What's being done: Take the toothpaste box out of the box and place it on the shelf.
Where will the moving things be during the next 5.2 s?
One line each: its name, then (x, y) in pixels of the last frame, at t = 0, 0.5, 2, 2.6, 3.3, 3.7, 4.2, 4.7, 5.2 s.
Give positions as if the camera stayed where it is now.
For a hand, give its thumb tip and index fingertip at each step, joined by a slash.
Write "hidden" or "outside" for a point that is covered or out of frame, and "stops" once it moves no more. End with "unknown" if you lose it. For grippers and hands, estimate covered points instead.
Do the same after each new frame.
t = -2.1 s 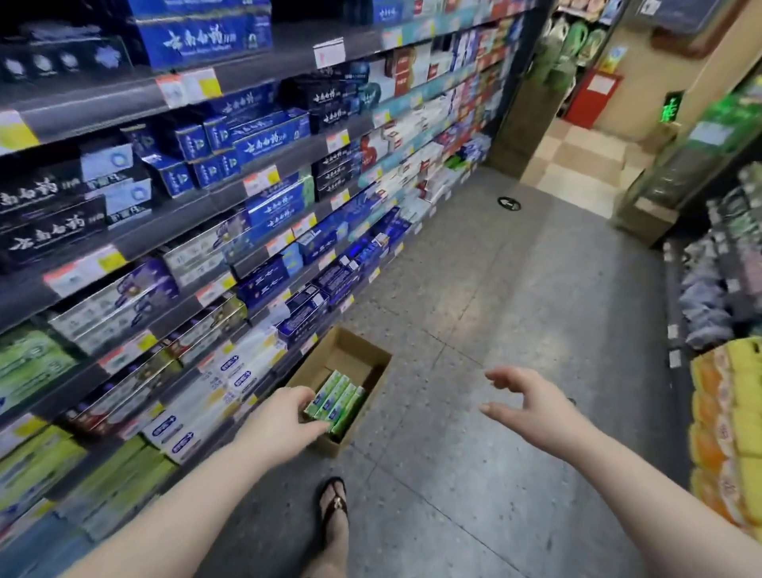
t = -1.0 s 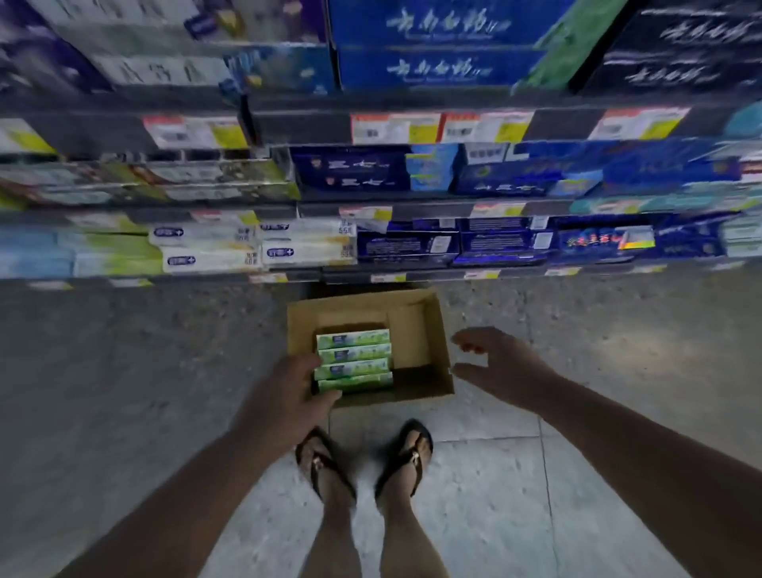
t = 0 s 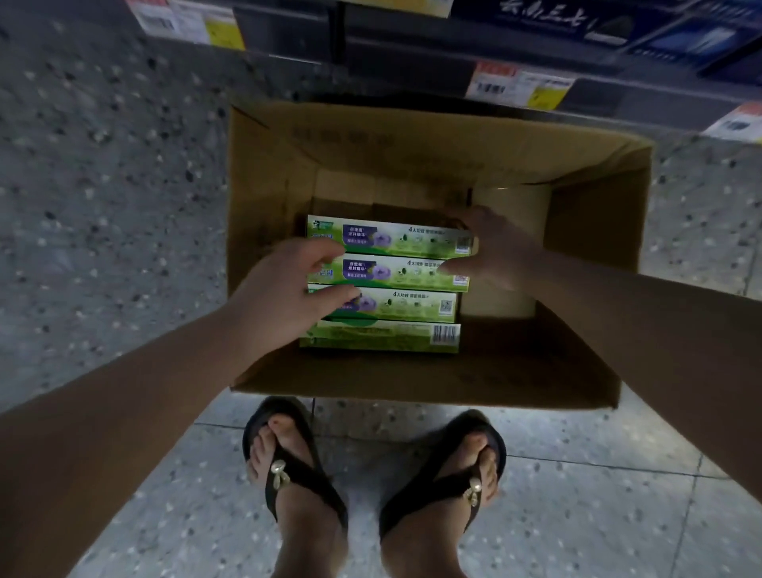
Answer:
left hand: (357, 284)/(346, 239) (339, 275)/(333, 235) unknown
right hand: (441, 267)/(446, 207) (447, 262)/(453, 221) unknown

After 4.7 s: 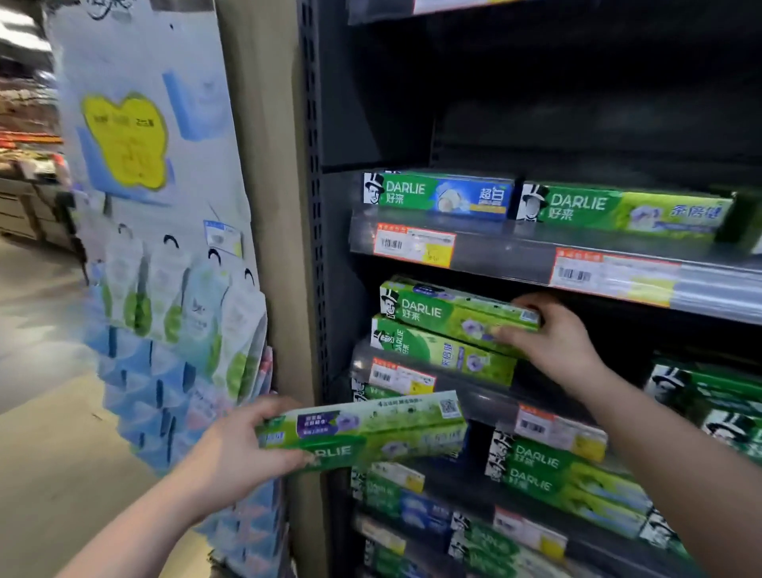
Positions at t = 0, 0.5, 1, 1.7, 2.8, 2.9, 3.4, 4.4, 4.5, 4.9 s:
green Darlie toothpaste box: (458, 313) (441, 312) (442, 307) (442, 307) (442, 307) (442, 307) (442, 307) (442, 307) (442, 307) hidden
green Darlie toothpaste box: (363, 431) (380, 394) (423, 359) (440, 353) (440, 343) (439, 344) (436, 346) (427, 346) (427, 346) hidden
left hand: (315, 465)/(311, 417) (336, 416)/(345, 372) (390, 366)/(393, 332) (399, 338)/(394, 312) (403, 336)/(381, 278) (403, 340)/(380, 281) (405, 340)/(379, 288) (484, 514)/(480, 464) outside/(538, 531) unknown
right hand: (491, 330)/(506, 307) (479, 328)/(494, 309) (561, 361)/(574, 341) (553, 394)/(562, 376) (495, 368)/(500, 358) (499, 370)/(498, 374) (498, 370)/(496, 377) (608, 563)/(636, 492) outside unknown

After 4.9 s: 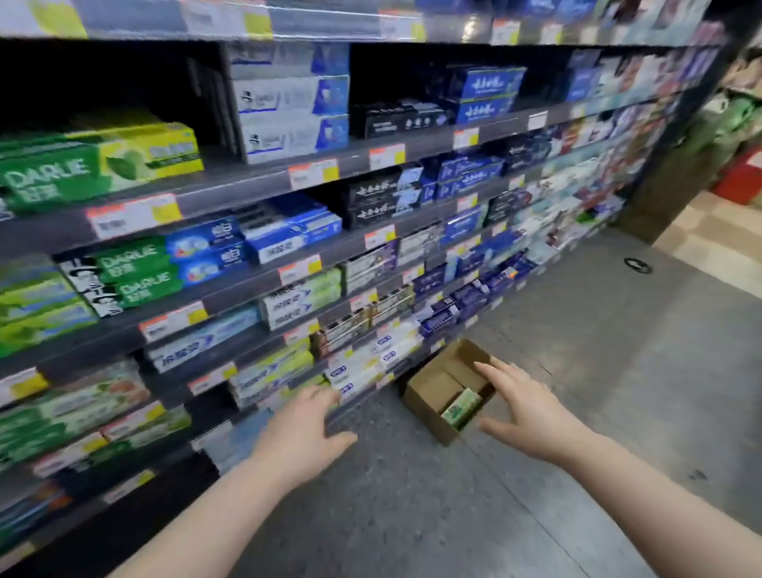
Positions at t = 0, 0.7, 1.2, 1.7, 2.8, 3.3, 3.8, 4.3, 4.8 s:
green Darlie toothpaste box: (458, 405) (458, 405) (458, 405) (458, 405) (458, 405) (461, 383) (462, 380) (460, 367) (477, 322)
green Darlie toothpaste box: (466, 411) (466, 411) (466, 411) (466, 411) (466, 411) (466, 411) (471, 413) (467, 399) (486, 351)
left hand: (359, 423)/(344, 383) (500, 356)/(480, 341) (503, 298)/(486, 292) (497, 329)/(486, 331) (458, 406)/(446, 400) (463, 408)/(452, 401) (467, 422)/(452, 414) (465, 409)/(454, 401) (489, 366)/(480, 353)
right hand: (470, 422)/(471, 357) (594, 350)/(584, 314) (568, 292)/(554, 275) (525, 304)/(508, 298) (475, 403)/(456, 394) (475, 382)/(464, 376) (477, 380)/(468, 372) (473, 368)/(464, 358) (496, 325)/(482, 317)

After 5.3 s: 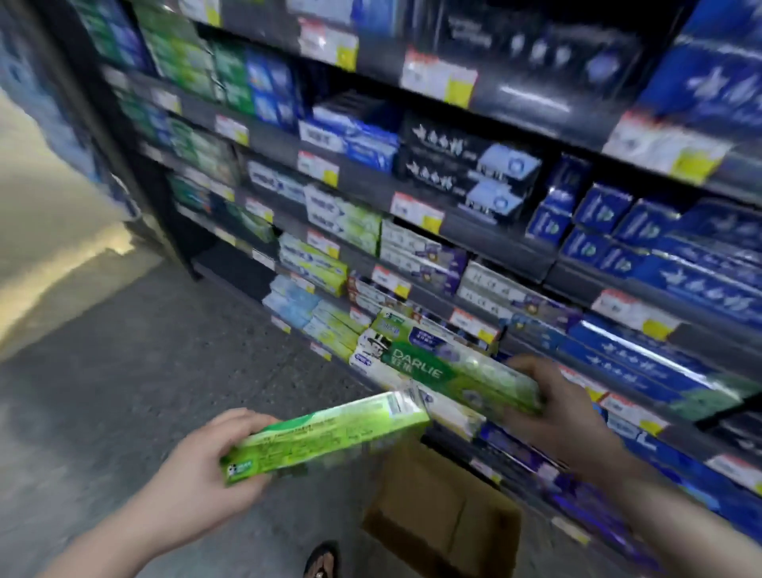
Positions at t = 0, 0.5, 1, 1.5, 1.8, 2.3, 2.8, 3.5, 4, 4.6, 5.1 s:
green Darlie toothpaste box: (450, 366) (123, 143) outside outside outside outside outside outside stops
green Darlie toothpaste box: (326, 435) outside outside outside outside outside outside outside outside outside outside
left hand: (266, 479)/(301, 424) outside outside outside outside outside outside outside outside outside outside
right hand: (488, 406)/(498, 366) (251, 207)/(243, 148) outside outside outside outside outside outside outside outside outside

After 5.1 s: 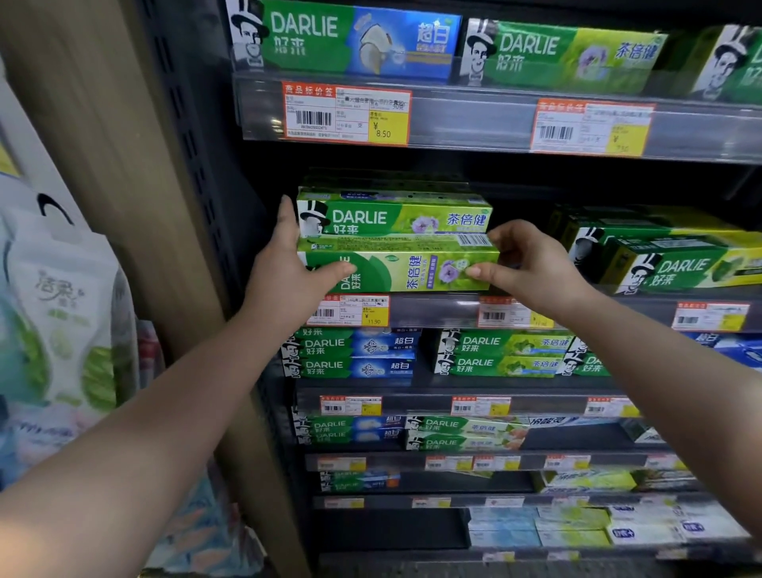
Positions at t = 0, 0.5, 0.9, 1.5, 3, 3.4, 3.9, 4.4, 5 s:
left hand: (352, 262)/(284, 190) (350, 262)/(294, 189) (345, 266)/(296, 218) (356, 232)/(329, 211) (329, 255)/(326, 224) (327, 253)/(321, 227) (352, 259)/(310, 204) (344, 301)/(312, 247) (616, 575)/(563, 490)
right hand: (467, 265)/(486, 236) (454, 270)/(475, 240) (459, 275)/(470, 271) (466, 217)/(463, 232) (472, 252)/(469, 236) (472, 252)/(471, 238) (469, 259)/(472, 236) (504, 325)/(514, 277) outside

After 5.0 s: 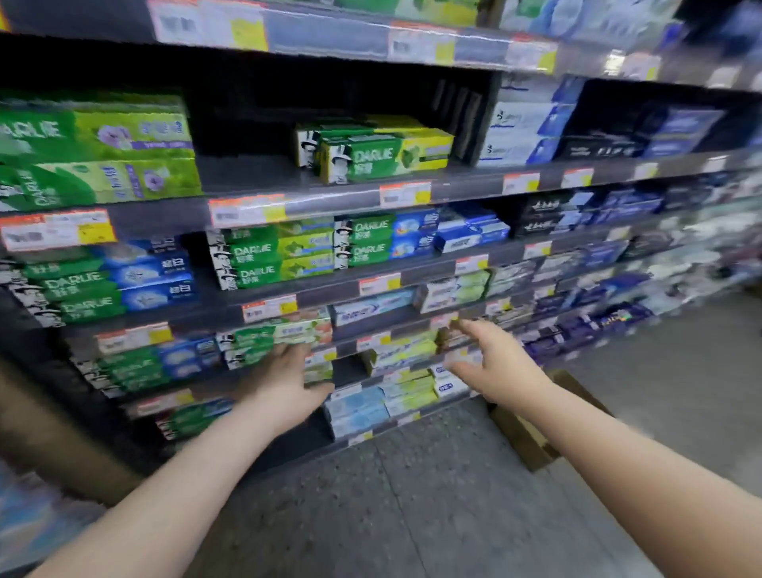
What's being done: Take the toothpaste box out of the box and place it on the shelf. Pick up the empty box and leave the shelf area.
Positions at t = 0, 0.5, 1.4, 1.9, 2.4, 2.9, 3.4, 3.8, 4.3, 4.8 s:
open brown cardboard box: (550, 420) (550, 420) (550, 420) (550, 420) (550, 420) (550, 420) (549, 418) (593, 406) (674, 341) outside
left hand: (333, 377)/(309, 340) (633, 465)/(589, 415) (683, 364)/(651, 344) unknown
right hand: (443, 357)/(450, 316) outside outside (744, 342)/(726, 333) (646, 360)/(633, 353) (599, 397)/(593, 389) (587, 406)/(585, 399) (628, 391)/(628, 386) (737, 338)/(741, 338) outside

